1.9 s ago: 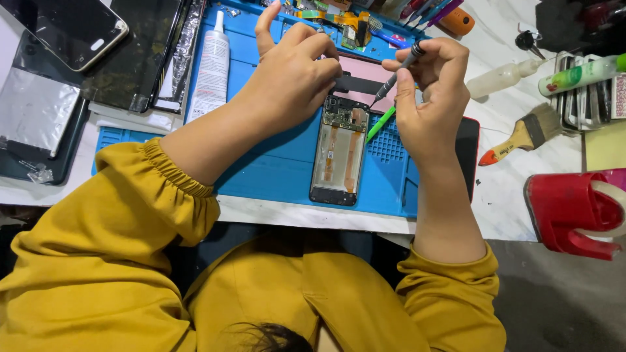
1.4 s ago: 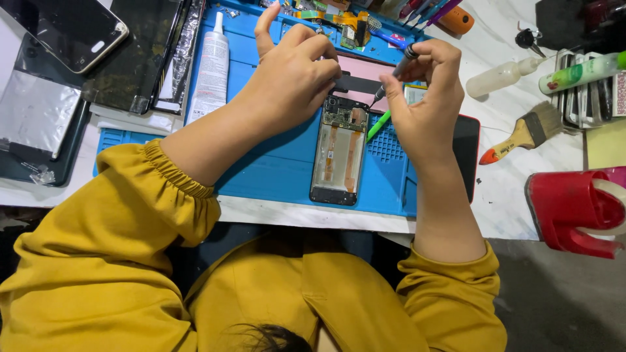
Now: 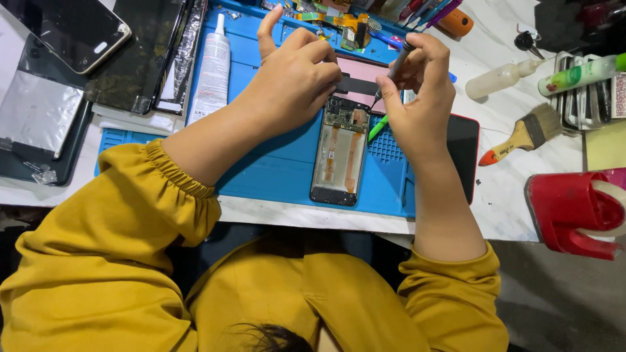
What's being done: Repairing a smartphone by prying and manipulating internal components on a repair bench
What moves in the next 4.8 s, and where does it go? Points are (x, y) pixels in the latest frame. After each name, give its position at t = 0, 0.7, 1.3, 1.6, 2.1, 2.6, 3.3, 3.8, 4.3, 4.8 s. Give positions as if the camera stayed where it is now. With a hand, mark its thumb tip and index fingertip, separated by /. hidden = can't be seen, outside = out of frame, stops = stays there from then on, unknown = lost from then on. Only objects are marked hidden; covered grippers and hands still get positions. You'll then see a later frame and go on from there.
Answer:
gray precision screwdriver: (393, 73) (390, 74) (395, 76) (396, 70) (397, 63) (399, 62) (416, 70) (409, 70) (403, 70) (402, 69)
left hand: (332, 77)/(334, 83) (337, 97)/(334, 88) (334, 89)/(329, 89) (336, 98)/(332, 93) (336, 113)/(336, 93) (338, 105)/(334, 99) (329, 75)/(323, 76) (330, 80)/(324, 75) (336, 87)/(339, 80) (347, 118)/(349, 119)
right hand: (377, 76)/(409, 39) (377, 75)/(421, 61) (382, 74)/(430, 59) (387, 67)/(429, 47) (396, 55)/(427, 32) (400, 50)/(429, 33) (433, 43)/(463, 25) (411, 53)/(414, 39) (392, 66)/(389, 56) (393, 67)/(391, 55)

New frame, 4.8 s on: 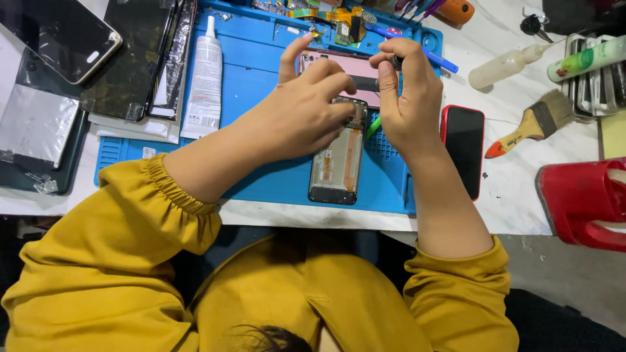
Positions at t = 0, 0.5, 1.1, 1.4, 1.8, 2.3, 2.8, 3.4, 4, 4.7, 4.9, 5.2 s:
gray precision screwdriver: (394, 64) (399, 61) (398, 62) (400, 61) (406, 60) (396, 63) (395, 65) (394, 65) (393, 65) (396, 69) (380, 85) (369, 87)
opened smartphone chassis with exposed circuit board: (337, 151) (338, 151) (334, 146) (328, 139) (325, 134) (309, 135) (309, 136) (312, 135) (313, 134) (308, 137) stops
left hand: (341, 116)/(344, 117) (318, 173)/(365, 170) (319, 175)/(359, 175) (322, 149)/(351, 155) (315, 160)/(361, 139) (319, 173)/(349, 119) (328, 168)/(338, 119) (332, 167)/(339, 115) (332, 168)/(340, 116) (338, 125)/(330, 110) (338, 112)/(338, 98) (341, 123)/(345, 110)
right hand: (385, 62)/(382, 50) (386, 61)/(387, 45) (386, 61)/(388, 46) (385, 59)/(389, 44) (393, 59)/(398, 41) (382, 62)/(390, 35) (383, 64)/(389, 36) (381, 66)/(387, 38) (378, 66)/(386, 36) (382, 70)/(411, 32) (362, 86)/(384, 56) (349, 91)/(369, 64)

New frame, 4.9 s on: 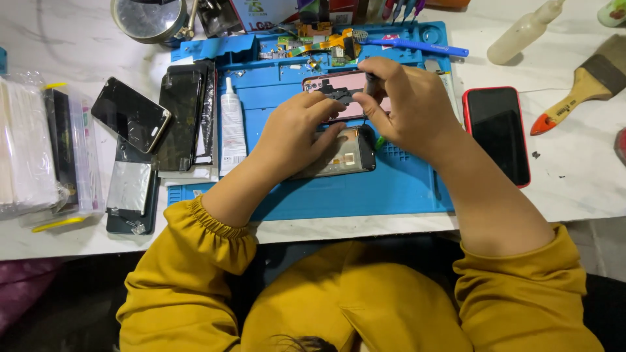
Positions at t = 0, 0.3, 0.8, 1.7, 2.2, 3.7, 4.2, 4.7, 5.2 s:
gray precision screwdriver: (371, 91) (364, 95) (364, 96) (367, 97) (367, 97) hidden hidden (338, 116) (338, 115)
left hand: (343, 124)/(340, 112) (348, 134)/(349, 121) (348, 132)/(349, 119) (351, 141)/(350, 125) (351, 177)/(343, 140) (338, 126)/(349, 124) (343, 125)/(349, 122) (336, 124)/(350, 115) (352, 122)/(348, 112)
right hand: (356, 96)/(364, 65) (348, 103)/(356, 75) (347, 102)/(358, 74) (345, 108)/(367, 78) (348, 98)/(363, 84) (340, 119)/(328, 105) (343, 114)/(327, 100) (345, 114)/(326, 104) (339, 114)/(322, 104)

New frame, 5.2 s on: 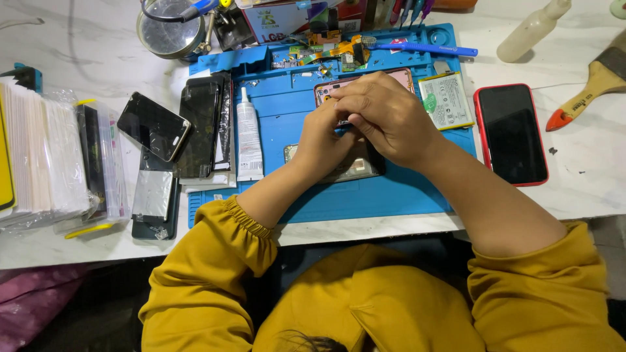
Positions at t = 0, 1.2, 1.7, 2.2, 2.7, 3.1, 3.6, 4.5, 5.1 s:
gray precision screwdriver: (346, 117) (357, 109) (355, 115) (352, 116) (351, 119) (352, 117) (359, 115) (353, 116) (352, 114)
right hand: (347, 116)/(330, 108) (350, 112)/(361, 111) (351, 114)/(357, 111) (349, 119)/(352, 117) (345, 123)/(349, 126) (348, 122)/(352, 121) (348, 118)/(360, 117) (350, 121)/(354, 121) (348, 121)/(351, 115)

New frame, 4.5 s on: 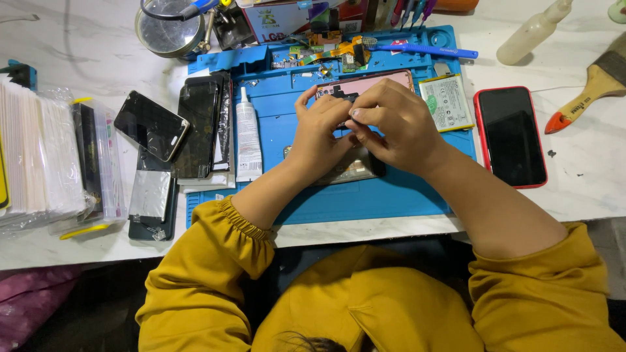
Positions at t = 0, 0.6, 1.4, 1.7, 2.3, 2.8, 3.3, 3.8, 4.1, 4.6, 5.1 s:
gray precision screwdriver: (354, 115) (353, 113) (356, 107) (359, 104) (372, 100) (373, 100) (372, 100) (374, 101) stops
left hand: (358, 130)/(353, 120) (355, 134)/(359, 117) (358, 132)/(357, 116) (358, 133)/(355, 121) (358, 135)/(357, 131) (359, 139)/(354, 138) stops
right hand: (350, 121)/(355, 121) (349, 121)/(352, 115) (350, 116)/(355, 105) (353, 111)/(356, 95) (361, 99)/(373, 84) (362, 98)/(376, 88) (362, 99)/(376, 90) (362, 98)/(377, 90) (361, 99)/(377, 89) (359, 103)/(379, 94) (360, 104)/(382, 99)

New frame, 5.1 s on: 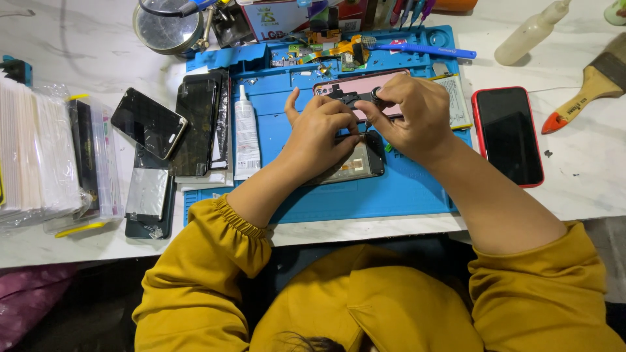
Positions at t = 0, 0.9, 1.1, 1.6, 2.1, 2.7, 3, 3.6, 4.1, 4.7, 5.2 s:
gray precision screwdriver: (376, 104) (375, 104) (375, 105) (373, 106) (374, 105) (372, 106) (365, 112) (372, 110) (368, 113) (367, 115) (362, 115)
left hand: (357, 138)/(352, 136) (357, 138)/(351, 137) (357, 138)/(351, 137) (357, 139)/(352, 137) (357, 138)/(351, 137) (358, 137)/(356, 129) (358, 135)/(354, 124) (367, 123)/(377, 107) (362, 122)/(364, 116) (357, 123)/(373, 112) (366, 121)/(373, 100)
right hand: (361, 102)/(382, 98) (362, 100)/(382, 98) (360, 102)/(381, 98) (360, 104)/(380, 100) (360, 103)/(380, 100) (364, 102)/(379, 98) (361, 110)/(370, 107) (370, 95)/(381, 102) (367, 100)/(377, 109) (365, 99)/(377, 109) (363, 103)/(370, 110)

